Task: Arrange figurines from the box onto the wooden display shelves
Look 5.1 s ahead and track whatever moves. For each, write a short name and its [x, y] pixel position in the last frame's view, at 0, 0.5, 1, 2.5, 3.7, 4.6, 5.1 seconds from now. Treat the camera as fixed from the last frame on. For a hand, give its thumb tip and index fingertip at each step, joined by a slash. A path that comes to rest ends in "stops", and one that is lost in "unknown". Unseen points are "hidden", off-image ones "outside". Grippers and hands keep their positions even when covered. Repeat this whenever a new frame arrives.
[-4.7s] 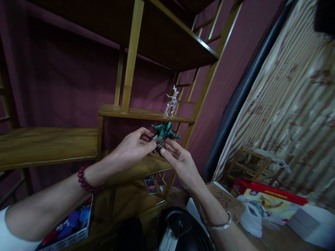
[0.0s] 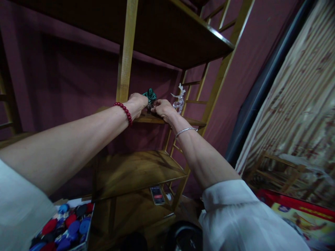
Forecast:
right hand: [151, 111]/[151, 106] [151, 112]/[151, 106] [154, 110]/[154, 105] [153, 111]/[153, 108] [159, 110]/[157, 105] [142, 170]/[135, 169] [70, 241]/[60, 246]

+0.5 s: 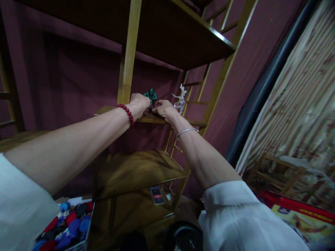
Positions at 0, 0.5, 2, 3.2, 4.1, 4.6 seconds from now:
right hand: [152, 112]/[153, 106] [155, 111]/[155, 105] [155, 111]/[154, 108] [161, 110]/[159, 106] [144, 169]/[136, 169] [72, 238]/[62, 243]

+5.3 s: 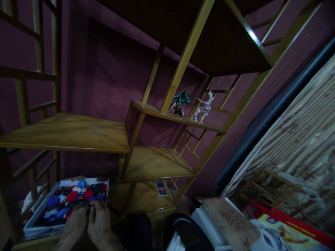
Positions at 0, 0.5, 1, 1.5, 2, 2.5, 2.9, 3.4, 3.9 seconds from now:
white box of figurines: [71, 204] [71, 204] [73, 200] [73, 200] [74, 201] [83, 199] stops
left hand: [83, 212]/[90, 208] [85, 213]/[89, 214] [83, 212]/[83, 215] [76, 213]/[78, 212] [78, 213]/[79, 215] [86, 211]/[88, 214] [67, 203]/[71, 203] [67, 201]/[71, 193] [73, 197]/[71, 194]
right hand: [95, 210]/[88, 205] [93, 214]/[88, 208] [92, 217]/[88, 215] [86, 215]/[86, 220] [91, 219]/[88, 224] [98, 217]/[96, 220] [93, 212]/[88, 215] [91, 207]/[87, 214] [91, 205]/[88, 212]

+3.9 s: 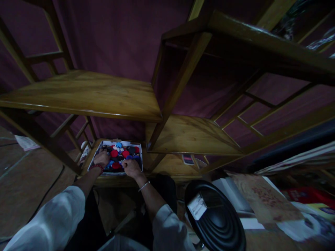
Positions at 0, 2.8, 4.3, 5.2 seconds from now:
left hand: [110, 156]/[108, 152] [112, 155]/[115, 152] [120, 161]/[124, 160] [123, 163]/[127, 161]
right hand: [124, 164]/[122, 168] [125, 164]/[122, 164] [128, 163]/[126, 161] [128, 162]/[126, 160]

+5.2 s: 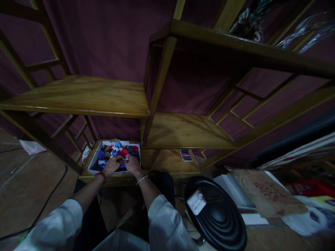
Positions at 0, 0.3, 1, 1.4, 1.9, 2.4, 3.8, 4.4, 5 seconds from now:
left hand: [121, 161]/[125, 159] [121, 161]/[125, 159] [113, 158]/[115, 156] [104, 158]/[107, 156] [107, 157]/[109, 157] [108, 155]/[109, 157] [113, 158]/[110, 157] [116, 157]/[115, 155] unknown

